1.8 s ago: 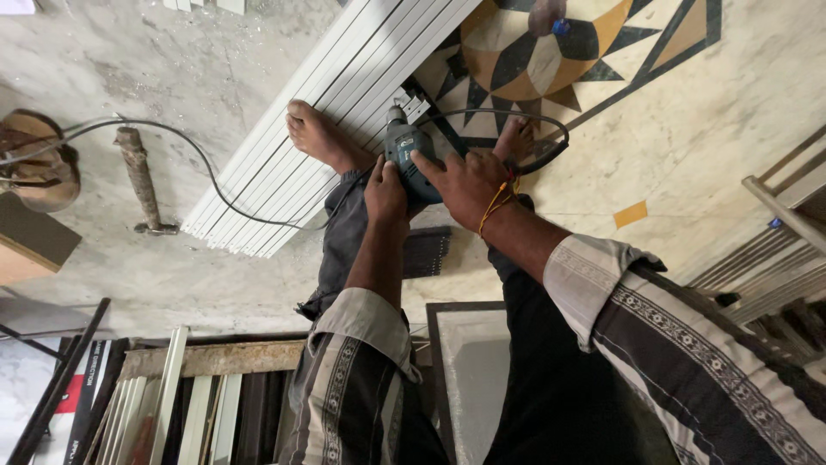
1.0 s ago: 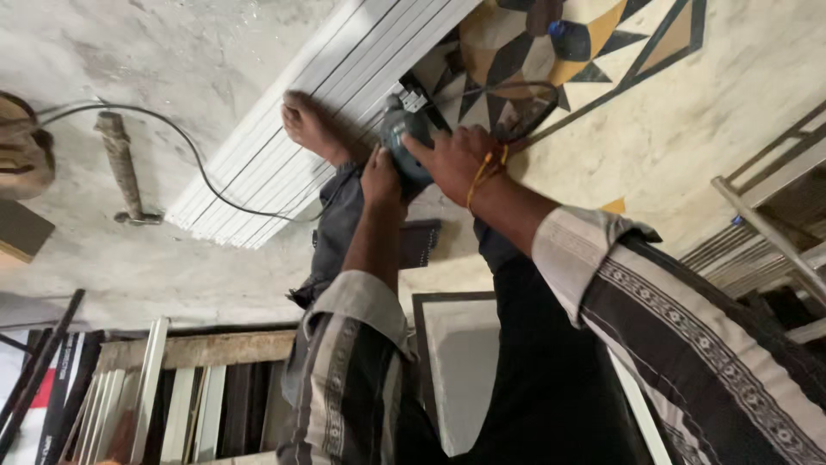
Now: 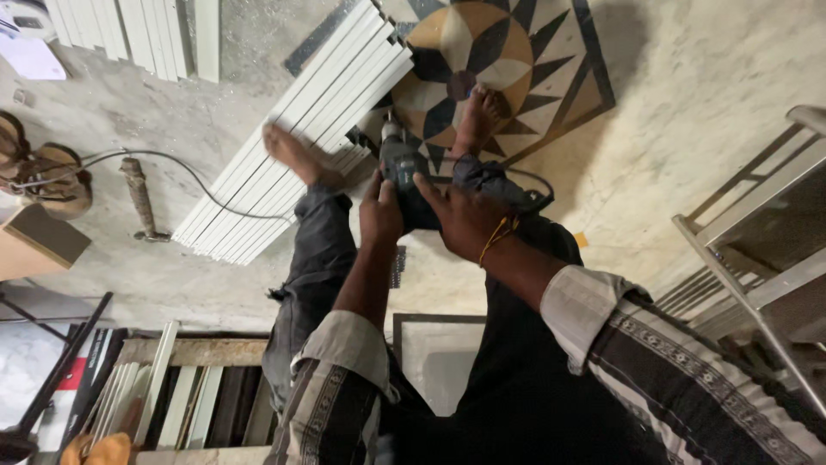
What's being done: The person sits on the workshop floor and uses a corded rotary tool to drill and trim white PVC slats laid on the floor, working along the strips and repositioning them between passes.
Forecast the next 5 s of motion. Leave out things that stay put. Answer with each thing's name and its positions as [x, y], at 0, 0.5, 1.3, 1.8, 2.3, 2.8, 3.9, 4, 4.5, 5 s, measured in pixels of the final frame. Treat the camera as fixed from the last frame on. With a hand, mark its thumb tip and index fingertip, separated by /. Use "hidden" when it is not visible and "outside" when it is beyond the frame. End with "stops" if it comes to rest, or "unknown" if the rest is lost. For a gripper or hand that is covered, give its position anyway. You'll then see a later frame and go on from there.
dark teal corded drill: [405, 173] [416, 139] [415, 131] [415, 127] [416, 123] [416, 113] [407, 107] [407, 107] [406, 102] [401, 106]
left hand: [389, 180]/[383, 165] [402, 141]/[391, 130] [401, 132]/[388, 123] [399, 125]/[391, 117] [401, 123]/[391, 115] [399, 119]/[390, 113] [388, 118]/[385, 111] [388, 115]/[385, 107] [386, 105]/[387, 100] [383, 99]/[382, 91]
right hand: [444, 210]/[416, 174] [443, 183]/[428, 134] [445, 186]/[429, 128] [452, 161]/[426, 124] [454, 161]/[429, 118] [454, 156]/[429, 110] [443, 134]/[407, 94] [444, 135]/[408, 95] [441, 120]/[401, 82] [437, 128]/[405, 94]

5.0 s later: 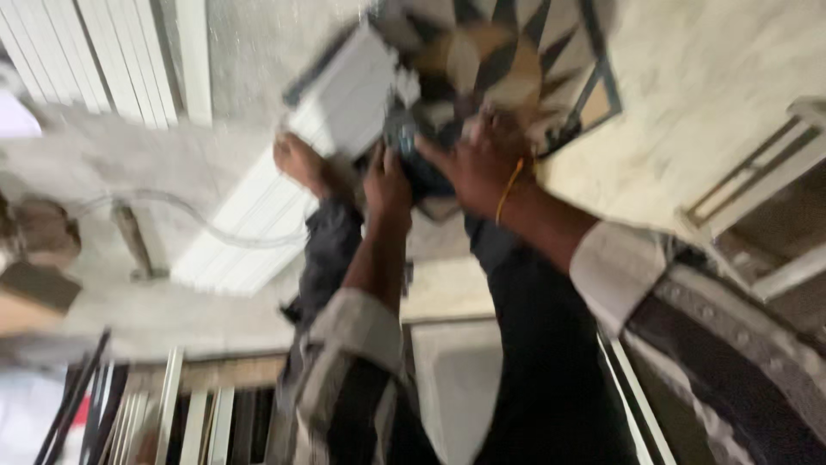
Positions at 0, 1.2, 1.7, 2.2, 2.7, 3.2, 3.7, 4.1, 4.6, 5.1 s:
dark teal corded drill: [412, 146] [404, 137] [410, 128] [405, 123] [408, 128] [403, 121] [396, 120] [394, 117] [379, 120] [385, 113]
left hand: [392, 139]/[388, 126] [386, 143]/[386, 130] [387, 131]/[380, 122] [383, 124]/[382, 115] [384, 130]/[381, 119] [381, 126]/[376, 115] [372, 115]/[363, 104] [370, 106]/[356, 99] [356, 108]/[339, 91] [366, 98]/[350, 80]
right hand: [454, 170]/[418, 137] [447, 159]/[401, 124] [457, 174]/[419, 125] [451, 145]/[411, 111] [454, 153]/[404, 119] [449, 154]/[401, 112] [435, 162]/[399, 104] [414, 163]/[411, 101] [386, 187]/[407, 115] [383, 188]/[414, 116]

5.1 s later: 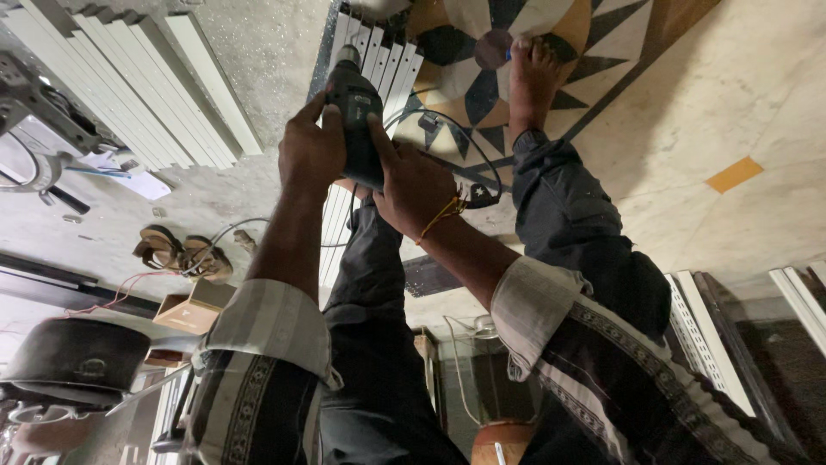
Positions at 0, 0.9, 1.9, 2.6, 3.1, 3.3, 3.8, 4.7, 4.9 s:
dark teal corded drill: [356, 116] [346, 99] [336, 104] [333, 100] [369, 211] [428, 359] [400, 464] [434, 279] [385, 195]
left hand: [333, 109]/[324, 92] [308, 75]/[310, 77] [299, 105]/[302, 102] [296, 103]/[299, 103] [292, 198]/[330, 184] [347, 285]/[386, 281] [309, 456]/[327, 446] [371, 228]/[404, 220] [413, 222]/[365, 174]
right hand: [376, 192]/[376, 112] [342, 161]/[369, 86] [346, 178]/[352, 89] [341, 179]/[353, 93] [434, 288]/[404, 213] [539, 395]/[484, 381] [519, 420]/[476, 415] [459, 350]/[472, 258] [417, 265]/[423, 195]

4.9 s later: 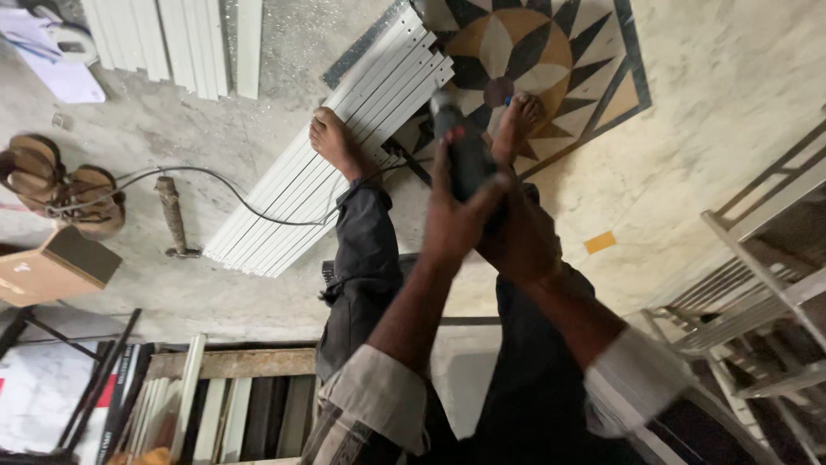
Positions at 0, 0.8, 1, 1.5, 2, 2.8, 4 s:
dark teal corded drill: [465, 155] [421, 73] [422, 70] [423, 59] [422, 45] [422, 63] [434, 52]
left hand: [500, 178]/[444, 134] [416, 109]/[400, 76] [423, 103]/[404, 76] [418, 84]/[400, 64] [411, 66]/[394, 49] [408, 87]/[393, 72] [430, 73]/[410, 59]
right hand: [464, 225]/[498, 163] [414, 121]/[446, 77] [412, 123]/[446, 75] [410, 110]/[447, 62] [409, 101]/[441, 42] [418, 120]/[439, 63] [424, 103]/[455, 52]

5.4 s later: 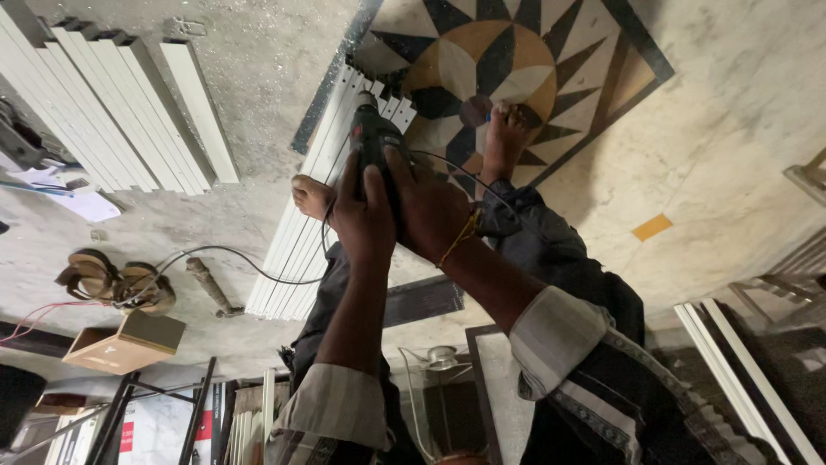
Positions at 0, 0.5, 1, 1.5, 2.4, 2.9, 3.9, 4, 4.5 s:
dark teal corded drill: [374, 145] [376, 142] [376, 141] [381, 129] [373, 144] [386, 153] [389, 150] stops
left hand: [370, 168]/[352, 149] [371, 168]/[354, 150] [372, 165]/[354, 149] [384, 142]/[362, 128] [354, 169]/[346, 151] [374, 184]/[365, 164] [381, 175]/[366, 157] [378, 178]/[366, 160] [368, 175]/[363, 156]
right hand: [384, 199]/[393, 143] [378, 201]/[394, 140] [378, 197]/[393, 137] [388, 185]/[408, 117] [372, 186]/[373, 135] [392, 203]/[393, 151] [394, 203]/[402, 147] [392, 198]/[398, 146] [387, 191]/[390, 142]

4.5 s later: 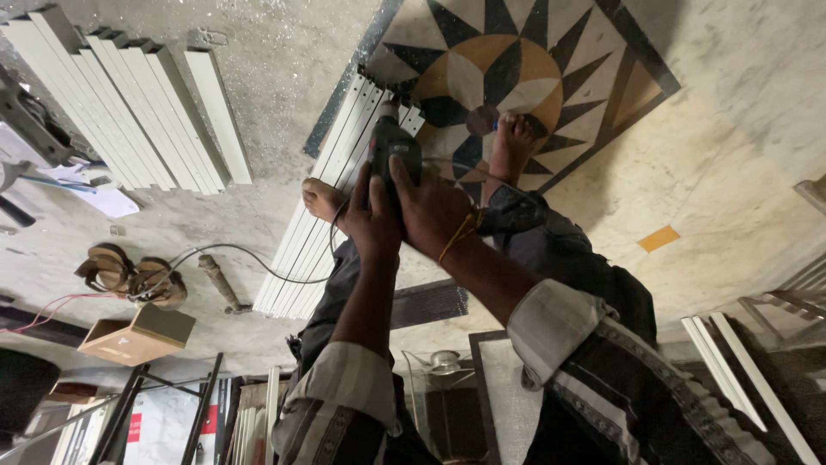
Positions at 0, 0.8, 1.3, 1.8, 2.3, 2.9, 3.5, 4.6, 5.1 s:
dark teal corded drill: [394, 152] [397, 174] [398, 170] [399, 166] [403, 156] [398, 167] [400, 172] [397, 168] [398, 164]
left hand: [375, 179]/[371, 162] [388, 198]/[375, 180] [390, 195]/[376, 177] [393, 189]/[379, 172] [410, 171]/[391, 157] [382, 192]/[375, 174] [393, 202]/[382, 184] [401, 187]/[383, 171] [392, 183]/[377, 169]
right hand: [393, 195]/[396, 149] [404, 229]/[409, 175] [400, 222]/[409, 170] [403, 219]/[413, 164] [408, 206]/[425, 149] [399, 214]/[401, 165] [409, 218]/[410, 172] [404, 219]/[416, 164] [403, 210]/[406, 158]

